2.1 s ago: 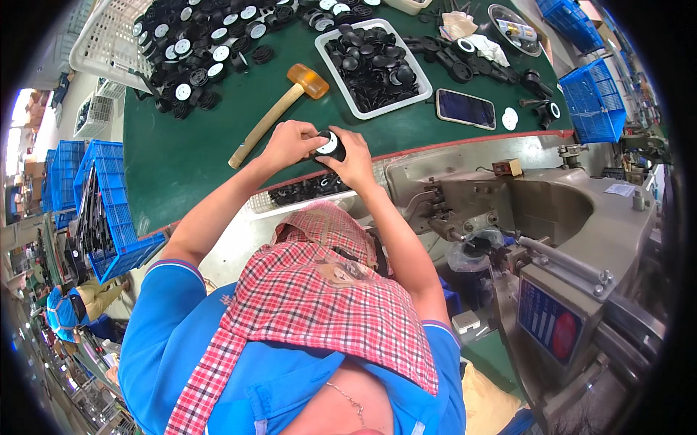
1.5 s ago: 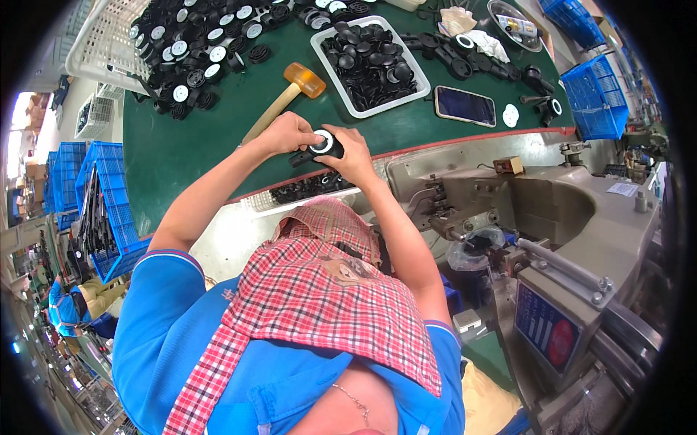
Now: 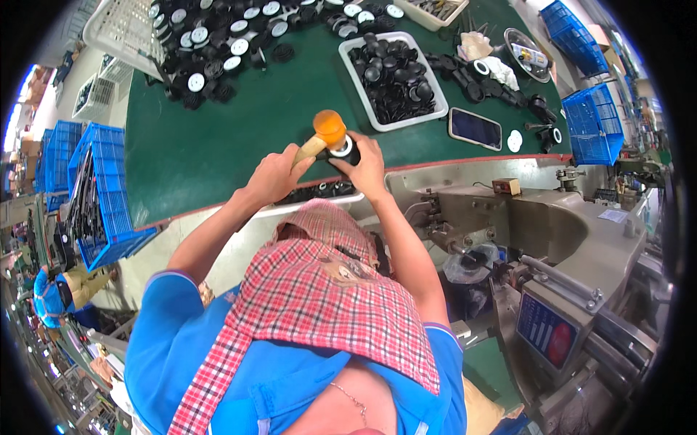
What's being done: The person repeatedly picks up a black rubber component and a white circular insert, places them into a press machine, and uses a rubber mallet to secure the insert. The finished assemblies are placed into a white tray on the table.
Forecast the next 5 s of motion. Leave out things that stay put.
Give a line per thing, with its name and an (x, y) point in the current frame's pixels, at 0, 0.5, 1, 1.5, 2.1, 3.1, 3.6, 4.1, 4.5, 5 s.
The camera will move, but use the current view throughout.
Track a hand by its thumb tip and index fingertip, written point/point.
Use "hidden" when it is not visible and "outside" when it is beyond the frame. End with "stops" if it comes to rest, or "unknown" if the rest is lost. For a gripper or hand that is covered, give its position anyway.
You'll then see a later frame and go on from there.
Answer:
orange-headed mallet with wooden handle: (308, 149) (300, 104) (303, 94) (302, 111) stops
black forked plastic housing with white disc: (342, 150) (334, 155) (347, 203) hidden hidden hidden hidden hidden hidden hidden
black forked plastic housing: hidden hidden hidden (389, 399) (426, 371) (396, 214) (417, 215) (441, 248) (435, 267) (457, 261)
round black insert with white disc: hidden hidden hidden hidden hidden hidden (418, 199) (443, 239) (452, 259) (476, 258)
left hand: (308, 159)/(295, 155) (304, 120)/(290, 114) (307, 106)/(296, 88) (388, 242)/(400, 229) (381, 295)/(396, 285) (294, 63)/(295, 46) (408, 213)/(426, 176) (438, 217)/(451, 199) (449, 248)/(457, 234) (474, 241)/(472, 238)
right hand: (335, 161)/(348, 133) (334, 170)/(347, 151) (343, 214)/(350, 201) (396, 393)/(397, 403) (415, 378)/(425, 366) (440, 209)/(407, 186) (444, 213)/(430, 185) (459, 242)/(455, 212) (454, 257)/(448, 238) (467, 257)/(465, 250)

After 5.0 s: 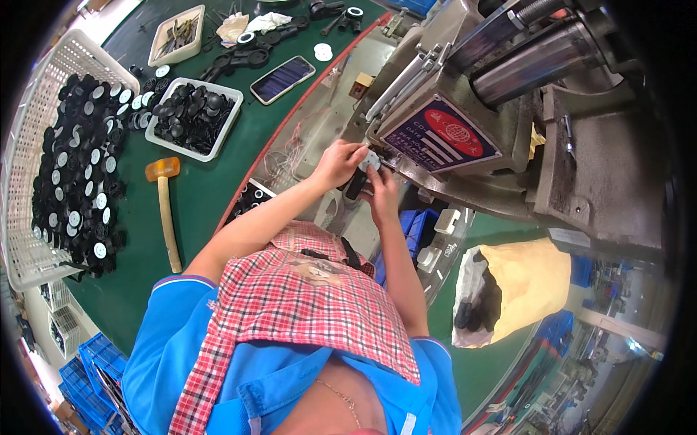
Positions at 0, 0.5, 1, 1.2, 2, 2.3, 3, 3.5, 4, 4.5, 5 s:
orange-headed mallet with wooden handle: (166, 207) (166, 207) (166, 207) (166, 207) (166, 207) (166, 207) (166, 207) (166, 207) (162, 214) (199, 218) (164, 197)
black forked plastic housing: (358, 179) (362, 178) (362, 180) (360, 178) (198, 199) (198, 199) (206, 201) (206, 192) (197, 198) (203, 193) (243, 229)
round black insert with white disc: (369, 161) (369, 163) (370, 164) (369, 163) (199, 185) (199, 185) (202, 189) (199, 189) (197, 190) (197, 193) (251, 224)
small black round cap: hidden hidden hidden hidden hidden (210, 102) (212, 190) (212, 188) (213, 187) hidden hidden
left hand: (362, 151)/(361, 150) (344, 178)/(340, 185) (359, 181)/(349, 194) (359, 180)/(349, 193) (212, 130)/(206, 122) (218, 109)/(212, 103) (209, 189)/(210, 203) (212, 187)/(210, 206) (175, 221)/(170, 216) (202, 223)/(191, 227) (173, 207)/(164, 210)
right hand: (371, 167)/(369, 164) (379, 196)/(369, 192) (378, 194)/(371, 193) (373, 181)/(376, 180) (394, 163)/(399, 158) (382, 164)/(379, 160) (313, 203)/(315, 193) (218, 204)/(210, 179) (219, 203)/(213, 177) (215, 200)/(208, 175) (255, 239)/(260, 233)

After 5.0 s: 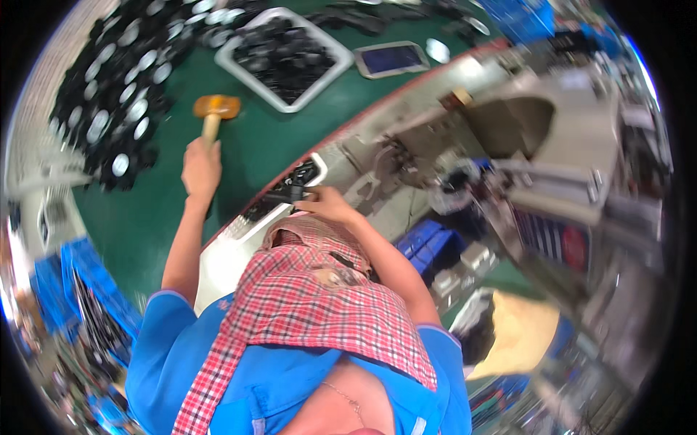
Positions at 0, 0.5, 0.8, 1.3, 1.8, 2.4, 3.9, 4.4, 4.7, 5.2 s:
orange-headed mallet with wooden handle: (210, 130) (204, 143) stops
black forked plastic housing: hidden hidden (450, 329) (442, 304) (391, 238) (356, 183) (428, 189) (430, 184) (429, 182) (302, 151)
round black insert with white disc: hidden hidden hidden hidden hidden (184, 91) (445, 178) (447, 181) (446, 180) (320, 138)
left hand: (216, 143)/(205, 144) (244, 131)/(231, 115) (365, 198)/(376, 183) (430, 293)/(443, 282) (378, 236)/(370, 244) (194, 95)/(188, 89) (436, 169)/(419, 167) (419, 176)/(404, 174) (420, 177)/(405, 172) (294, 150)/(298, 137)
right hand: (296, 206)/(301, 199) (438, 260)/(444, 257) (439, 326)/(457, 329) (444, 292)/(436, 281) (430, 196)/(393, 200) (392, 149)/(360, 152) (448, 183)/(440, 177) (434, 209)/(425, 203) (425, 202)/(418, 201) (446, 180)/(449, 179)

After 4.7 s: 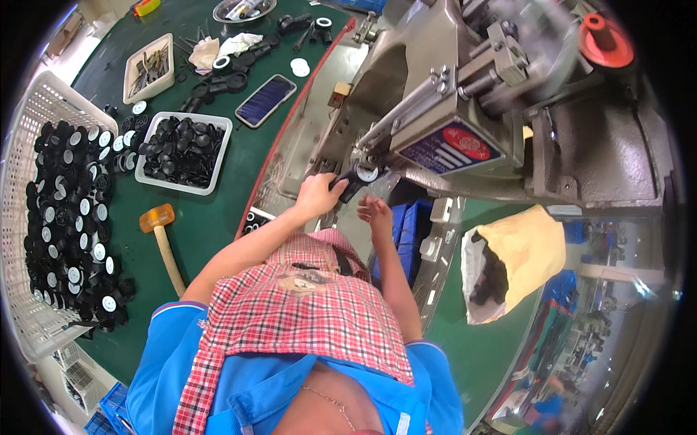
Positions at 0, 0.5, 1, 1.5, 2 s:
black forked plastic housing: (355, 182) (241, 216) (216, 233) stops
round black insert with white disc: (367, 172) (249, 198) (218, 219) stops
left hand: (348, 182)/(335, 186) (237, 219)/(235, 206) (199, 187)/(191, 180) (209, 141)/(200, 140) (192, 195)/(187, 190)
right hand: (370, 199)/(364, 202) (382, 170)/(384, 168) (387, 167)/(391, 162) (383, 166)/(387, 160) (376, 169)/(374, 168)

